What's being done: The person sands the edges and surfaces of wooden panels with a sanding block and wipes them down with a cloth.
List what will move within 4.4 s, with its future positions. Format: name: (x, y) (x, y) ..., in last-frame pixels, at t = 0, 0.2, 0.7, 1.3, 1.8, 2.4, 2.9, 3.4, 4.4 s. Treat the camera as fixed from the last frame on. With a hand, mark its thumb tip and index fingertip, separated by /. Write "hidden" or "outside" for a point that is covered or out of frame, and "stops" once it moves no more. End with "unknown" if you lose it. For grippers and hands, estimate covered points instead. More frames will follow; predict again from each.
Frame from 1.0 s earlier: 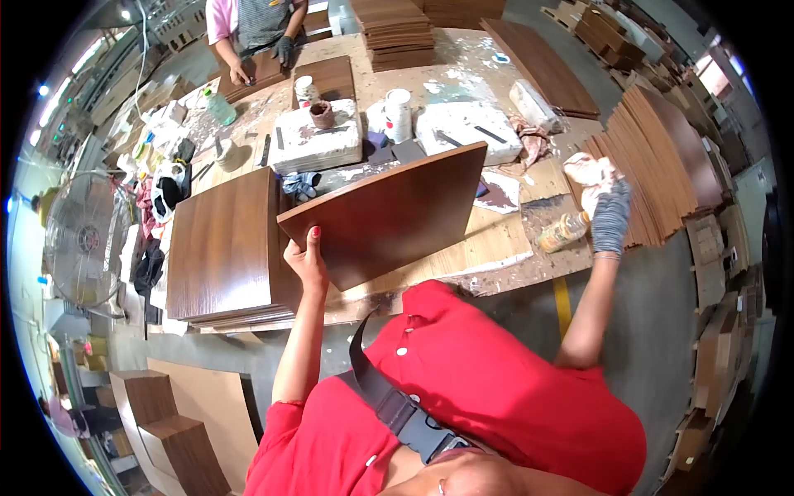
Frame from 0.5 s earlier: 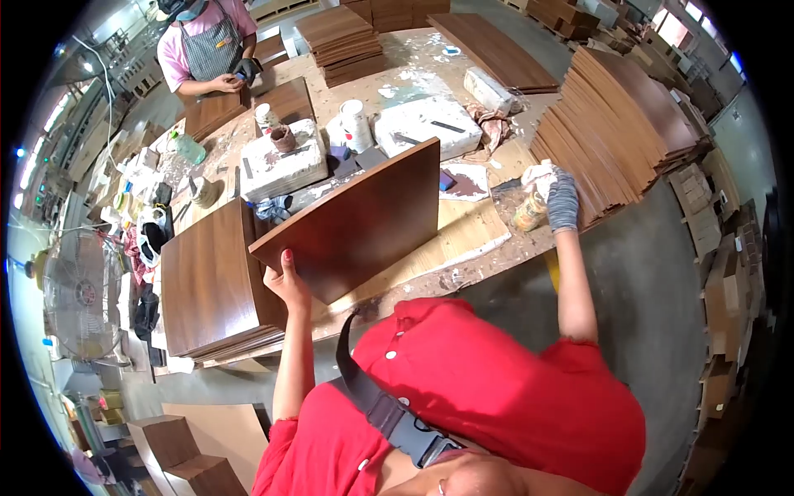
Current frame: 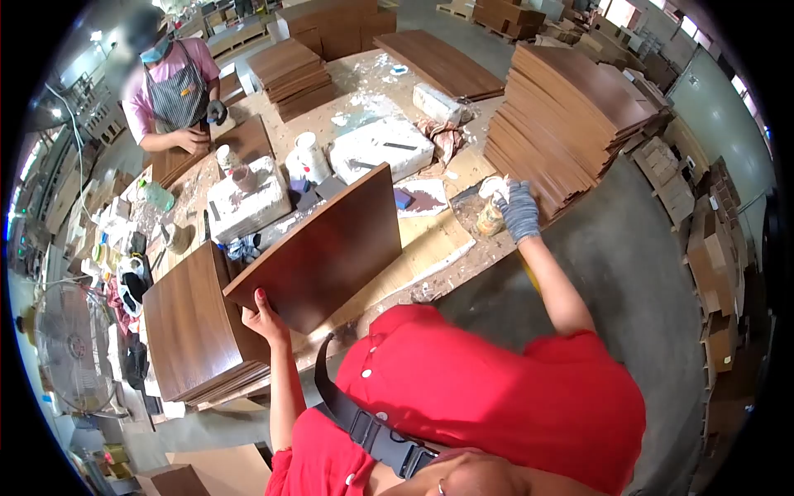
dark brown wooden panel: (325, 252) (324, 250) (343, 256) (333, 258) (312, 282) (311, 282) (326, 271) (327, 274) (341, 252)
stained white wiping cloth: (496, 190) (493, 189) (501, 232) (493, 186) (326, 210) (334, 208) (341, 198) (330, 200) (394, 162)
plastic bottle with orange cap: (491, 217) (491, 216) (507, 201) (488, 215) (492, 210) stops
left hand: (255, 289)/(262, 288) (253, 289)/(261, 290) (257, 293)/(260, 290) (271, 295)/(267, 285) (275, 305)/(271, 286) (268, 306)/(268, 289) (311, 268)/(280, 276) stops
right hand: (498, 196)/(509, 181) (503, 192)/(509, 181) (525, 210)/(512, 204) (504, 186)/(504, 177) (344, 215)/(338, 190) (333, 220)/(333, 202) (349, 208)/(346, 191) (322, 223)/(318, 198) (400, 165)/(393, 148)

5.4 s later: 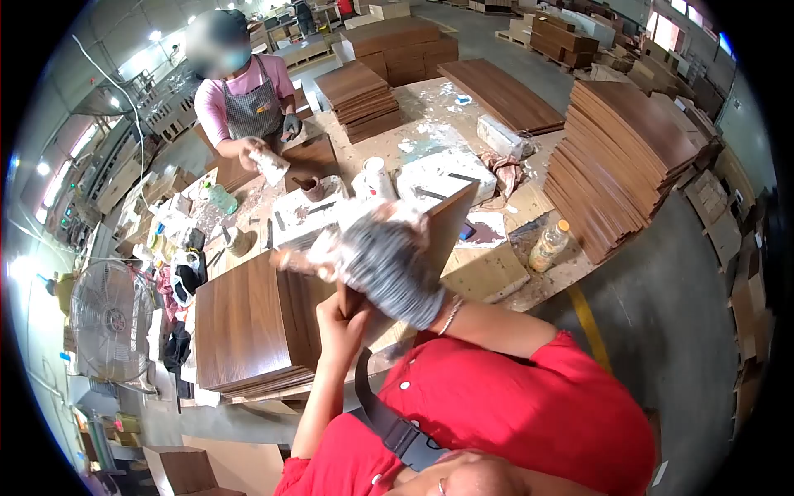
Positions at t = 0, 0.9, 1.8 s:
dark brown wooden panel: (428, 248) (374, 301) (404, 283)
stained white wiping cloth: (354, 238) (398, 228) (322, 320)
left hand: (365, 307)/(361, 298) (353, 325)/(345, 312) (354, 343)/(343, 327)
right hand: (353, 265)/(344, 242) (368, 265)/(361, 245) (313, 346)/(298, 332)

